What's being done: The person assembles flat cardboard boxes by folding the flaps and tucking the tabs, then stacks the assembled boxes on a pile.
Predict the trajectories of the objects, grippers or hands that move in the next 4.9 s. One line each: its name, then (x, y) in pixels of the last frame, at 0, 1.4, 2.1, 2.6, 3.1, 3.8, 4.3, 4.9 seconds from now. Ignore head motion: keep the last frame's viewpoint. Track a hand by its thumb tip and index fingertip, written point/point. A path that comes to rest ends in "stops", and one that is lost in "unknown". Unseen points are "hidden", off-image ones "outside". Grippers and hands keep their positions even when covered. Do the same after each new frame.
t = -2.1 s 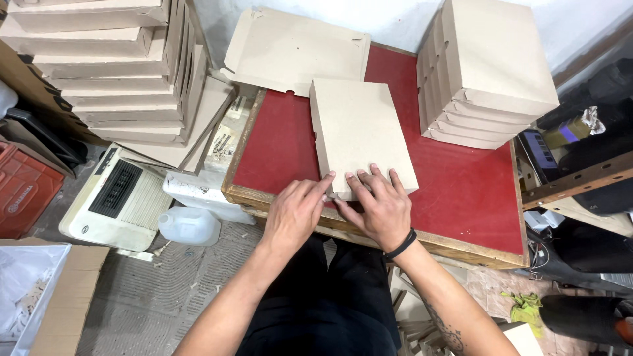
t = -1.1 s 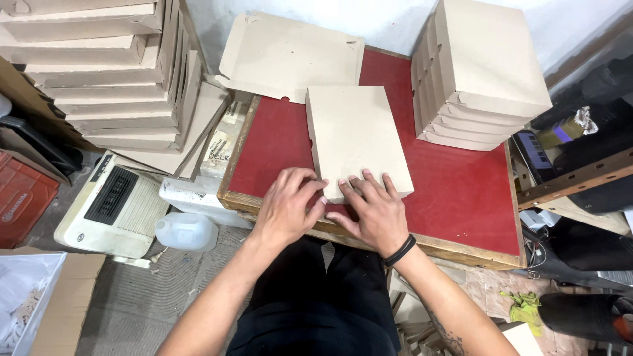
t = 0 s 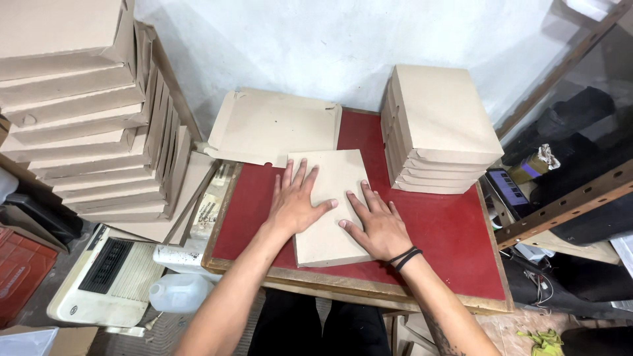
closed cardboard box: (331, 207) (333, 211) (330, 212) (329, 221) (418, 122) (462, 101) (464, 102) (458, 101)
left hand: (338, 200)/(317, 167) (321, 161)/(309, 143) (327, 205)/(313, 177) (328, 267)/(318, 234) (411, 202)/(402, 178) (448, 144)/(445, 130) (431, 151)/(435, 131) (413, 148)/(420, 130)
right hand: (342, 222)/(348, 195) (329, 183)/(336, 159) (330, 267)/(333, 226) (328, 283)/(332, 236) (396, 210)/(414, 174) (454, 156)/(476, 132) (473, 154)/(492, 135) (464, 157)/(484, 142)

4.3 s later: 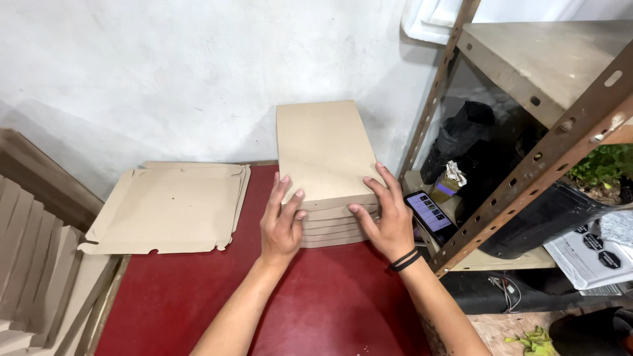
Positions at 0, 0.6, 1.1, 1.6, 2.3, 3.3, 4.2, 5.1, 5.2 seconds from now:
cardboard box blank with thumb notches: (170, 208) (170, 208) (170, 208) (162, 208) (171, 211) (208, 284) (210, 313) (248, 317) (251, 317)
cardboard box blank with hooked tabs: hidden hidden hidden hidden hidden (165, 213) (191, 206) (181, 195) (181, 195)
pile of flat cardboard blanks: hidden hidden hidden hidden hidden (166, 217) (195, 208) (182, 198) (182, 198)
left hand: (306, 211)/(305, 189) (293, 208)/(294, 187) (277, 216)/(281, 188) (188, 245)/(189, 228) (200, 248)/(202, 243) (188, 306)/(191, 277) (146, 244)/(146, 232) (203, 342)/(211, 312) (209, 343)/(216, 313)
right hand: (351, 205)/(364, 181) (346, 207)/(362, 187) (349, 218)/(373, 192) (307, 291)/(311, 275) (234, 273)/(236, 253) (270, 319)/(271, 308) (230, 347)/(223, 311) (238, 329)/(241, 295) (221, 310)/(225, 280)

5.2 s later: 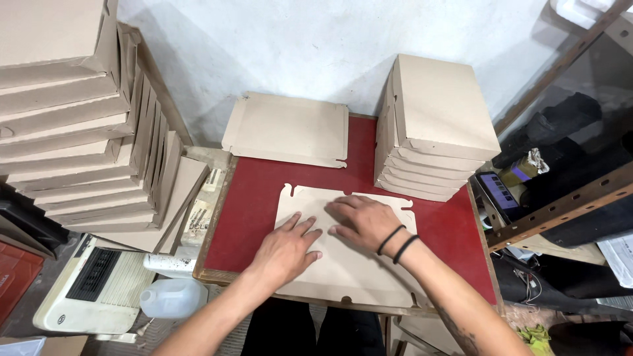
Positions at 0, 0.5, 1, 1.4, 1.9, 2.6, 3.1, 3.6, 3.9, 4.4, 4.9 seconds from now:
left hand: (317, 255)/(320, 233) (296, 229)/(291, 195) (289, 207)/(292, 186) (299, 209)/(302, 188) (297, 206)/(300, 187) (306, 219)/(302, 189) (319, 233)/(320, 214) (332, 240)/(335, 227) (322, 231)/(324, 218) (308, 204)/(305, 178) (310, 203)/(310, 181)
right hand: (331, 231)/(331, 208) (310, 204)/(309, 189) (317, 197)/(309, 197) (315, 197)/(310, 196) (312, 196)/(308, 191) (322, 188)/(317, 175) (336, 208)/(330, 202) (333, 192)/(329, 183) (326, 193)/(319, 183) (326, 193)/(319, 190) (327, 192)/(321, 190)

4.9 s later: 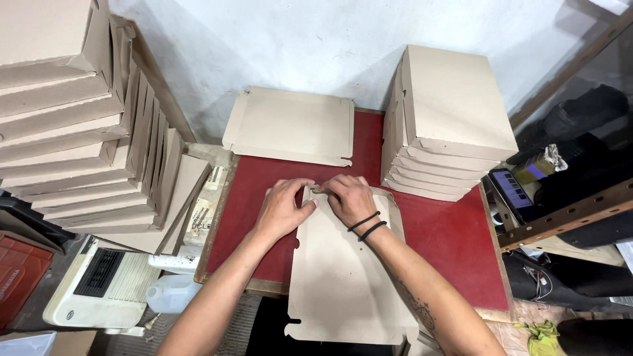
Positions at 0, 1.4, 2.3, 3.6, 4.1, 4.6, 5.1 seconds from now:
cardboard box blank with thumb notches: (351, 260) (313, 237) (342, 246) (346, 249) (317, 243) (338, 251) (339, 258)
left hand: (314, 206)/(314, 182) (347, 252)/(348, 232) (361, 261)/(360, 251) (312, 218)/(309, 188) (327, 235)/(320, 212) (359, 254)/(360, 237) (347, 238)/(347, 230)
right hand: (331, 194)/(326, 192) (358, 196)/(359, 192) (310, 200)/(306, 187) (315, 198)/(316, 193) (334, 189)/(335, 184) (342, 191)/(346, 180) (330, 194)/(326, 187)

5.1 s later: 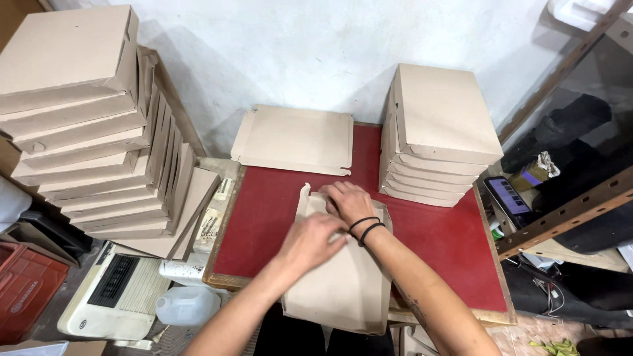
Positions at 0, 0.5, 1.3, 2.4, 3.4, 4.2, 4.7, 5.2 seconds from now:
cardboard box blank with thumb notches: (338, 259) (340, 262) (341, 260) (348, 243) (332, 231) (312, 216) (319, 205) (300, 194)
cardboard box blank with hooked tabs: (294, 139) (294, 139) (294, 139) (296, 137) (293, 134) (291, 131) (279, 133) (280, 144)
left hand: (345, 239)/(345, 232) (309, 211)/(311, 188) (315, 212)/(318, 189) (297, 173)/(297, 163) (285, 160)/(292, 155) (261, 145)/(278, 142) (241, 157)/(259, 153) (246, 164)/(264, 160)
right hand: (330, 200)/(326, 193) (329, 201)/(327, 198) (328, 199)/(327, 196) (342, 227)/(340, 217) (329, 221)/(323, 209) (361, 207)/(360, 193) (361, 189)/(357, 175) (340, 197)/(339, 189)

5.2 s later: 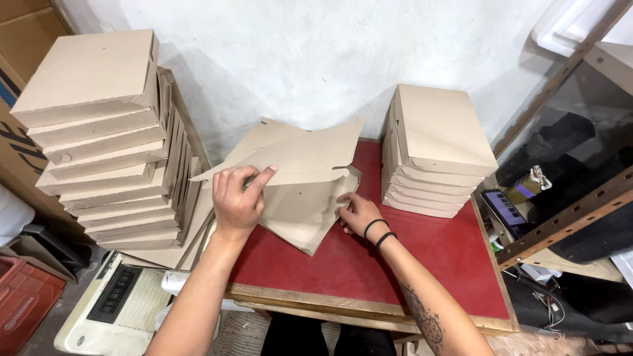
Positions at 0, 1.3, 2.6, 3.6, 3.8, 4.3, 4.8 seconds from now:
cardboard box blank with thumb notches: (303, 206) (277, 154) stops
cardboard box blank with hooked tabs: (289, 156) (347, 249) (314, 253) (314, 256) (314, 258) (312, 250) (313, 249)
left hand: (257, 174)/(273, 170) (338, 296)/(352, 291) (320, 238)/(316, 222) (343, 217)/(350, 208) (345, 216)/(351, 210) (353, 216)/(357, 215) (354, 216)/(359, 218)
right hand: (341, 208)/(341, 201) (358, 220)/(358, 210) (351, 282)/(355, 281) (373, 217)/(373, 213) stops

